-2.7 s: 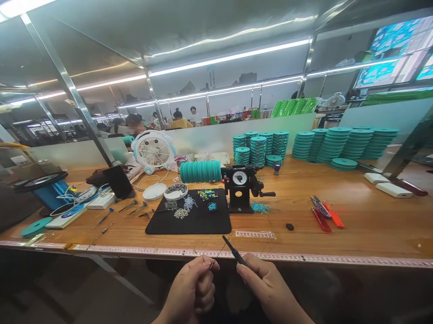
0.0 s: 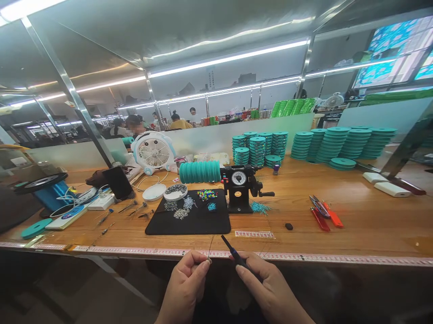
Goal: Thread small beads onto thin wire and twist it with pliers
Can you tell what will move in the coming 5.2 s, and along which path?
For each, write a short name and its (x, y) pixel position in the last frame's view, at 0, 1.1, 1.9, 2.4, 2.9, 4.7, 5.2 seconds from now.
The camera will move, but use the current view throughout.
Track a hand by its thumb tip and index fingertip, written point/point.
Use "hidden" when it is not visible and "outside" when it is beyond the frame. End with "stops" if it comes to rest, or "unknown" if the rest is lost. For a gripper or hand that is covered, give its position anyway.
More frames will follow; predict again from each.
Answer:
blue-handled pliers: (236, 256) (234, 260) (239, 260) (234, 266) (234, 260) (252, 259) (376, 201)
thin wire with beads: (209, 252) (211, 253) (214, 269) (216, 276) (218, 260) (226, 253) (254, 224)
left hand: (210, 259)/(206, 267) (211, 263)/(208, 272) (214, 271)/(209, 281) (215, 272)/(209, 282) (214, 265)/(212, 275) (228, 261)/(221, 272) unknown
right hand: (237, 265)/(238, 284) (236, 269)/(234, 284) (242, 269)/(246, 286) (234, 278)/(240, 303) (237, 269)/(239, 293) (249, 271)/(246, 291) (363, 206)/(367, 212)

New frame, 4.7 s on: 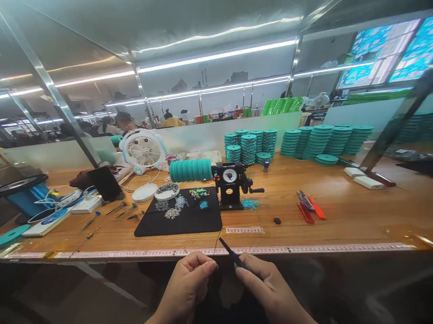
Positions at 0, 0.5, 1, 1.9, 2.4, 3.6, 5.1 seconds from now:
blue-handled pliers: (235, 258) (342, 200) (345, 204) stops
thin wire with beads: (214, 253) (241, 222) (264, 195) (262, 180) (273, 187) (273, 194) (264, 229)
metal thread snips: (305, 201) (305, 201) (299, 191) (299, 182) (306, 182) (282, 200) (328, 224)
right hand: (236, 270)/(234, 289) (340, 200)/(344, 206) (291, 184)/(293, 182) (278, 184)/(278, 192) (293, 183)/(285, 196) (282, 195)/(282, 217) (266, 237)/(268, 246)

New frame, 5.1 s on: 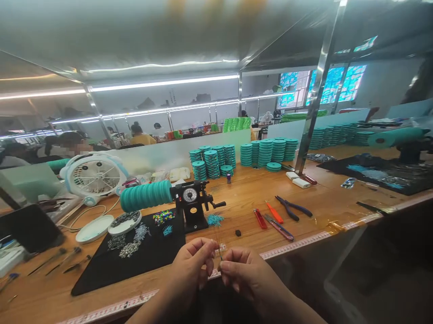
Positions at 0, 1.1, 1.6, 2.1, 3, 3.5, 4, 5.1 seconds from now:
thin wire with beads: (220, 253) (174, 306) (177, 323) (169, 310) (177, 313) (178, 293) (186, 296) outside
left hand: (215, 241)/(217, 251) (178, 304)/outside (177, 317)/outside (174, 308)/outside (173, 308)/(179, 314) (184, 306)/(178, 323) (195, 307)/(187, 318) outside
right hand: (221, 263)/(225, 271) (180, 318)/outside outside (175, 320)/outside (182, 323)/outside (207, 289)/(207, 286) (287, 208)/(291, 210) unknown

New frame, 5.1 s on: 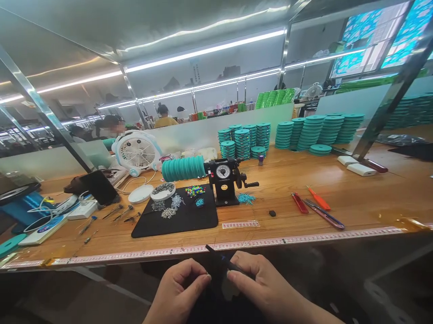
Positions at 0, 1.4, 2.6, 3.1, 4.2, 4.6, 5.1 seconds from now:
blue-handled pliers: hidden (228, 264) (230, 264) (229, 263) (222, 259) (220, 262) (216, 261)
thin wire with beads: (210, 273) (204, 260) (200, 267) (203, 275) (213, 280) (215, 283) (211, 279)
left hand: (210, 272)/(204, 289) (201, 265)/(196, 283) (193, 264)/(192, 279) (199, 270)/(194, 284) (211, 277)/(211, 295) (213, 282)/(213, 297) (210, 273)/(205, 285)

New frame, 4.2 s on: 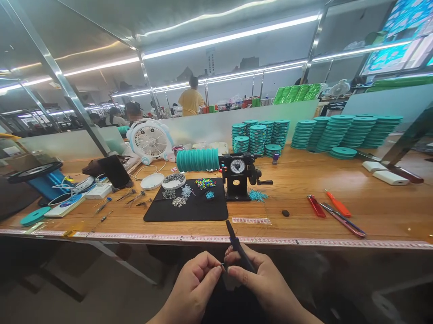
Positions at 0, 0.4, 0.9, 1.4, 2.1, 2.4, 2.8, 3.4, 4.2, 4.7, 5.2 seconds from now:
blue-handled pliers: (238, 248) (236, 250) (231, 249) (231, 252) (232, 247) (232, 249) (231, 252) (232, 267) (234, 252) (235, 249) (235, 249)
thin wire with beads: (224, 267) (226, 270) (223, 266) (219, 259) (223, 262) (224, 267) stops
left hand: (223, 264)/(221, 280) (225, 269)/(223, 283) (222, 261)/(216, 271) (219, 251)/(211, 266) (221, 259)/(222, 267) (220, 263)/(222, 273) (220, 270)/(222, 277) (226, 268)/(217, 275) (227, 264)/(220, 272) stops
right hand: (230, 268)/(228, 265) (228, 265)/(228, 265) (223, 259)/(225, 267) (227, 263)/(219, 256) (225, 263)/(225, 266) (226, 268)/(227, 273) (228, 273)/(227, 276) (231, 277)/(223, 277) (229, 267)/(226, 271) stops

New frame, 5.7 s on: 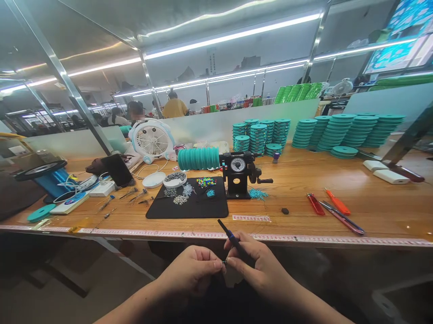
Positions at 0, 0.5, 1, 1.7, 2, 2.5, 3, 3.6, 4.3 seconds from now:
blue-handled pliers: (235, 243) (236, 242) (252, 239) (240, 251) (241, 247) (241, 247) (242, 249) (253, 241) (233, 257)
thin wire with beads: (225, 264) (224, 263) (213, 244) (215, 245) (214, 243) (215, 239) (215, 241) (220, 245) (227, 263)
left hand: (226, 260)/(220, 270) (221, 262)/(219, 269) (210, 245)/(209, 254) (212, 248)/(211, 259) (213, 251)/(213, 250) (210, 247)/(211, 252) (210, 246)/(212, 256) (214, 250)/(212, 260) (228, 268)/(231, 277)
right hand: (230, 259)/(227, 264) (229, 256)/(223, 258) (246, 244)/(238, 246) (240, 258)/(241, 274) (239, 251)/(244, 270) (238, 252)/(238, 267) (238, 253)/(239, 271) (246, 248)/(244, 255) (233, 267)/(229, 280)

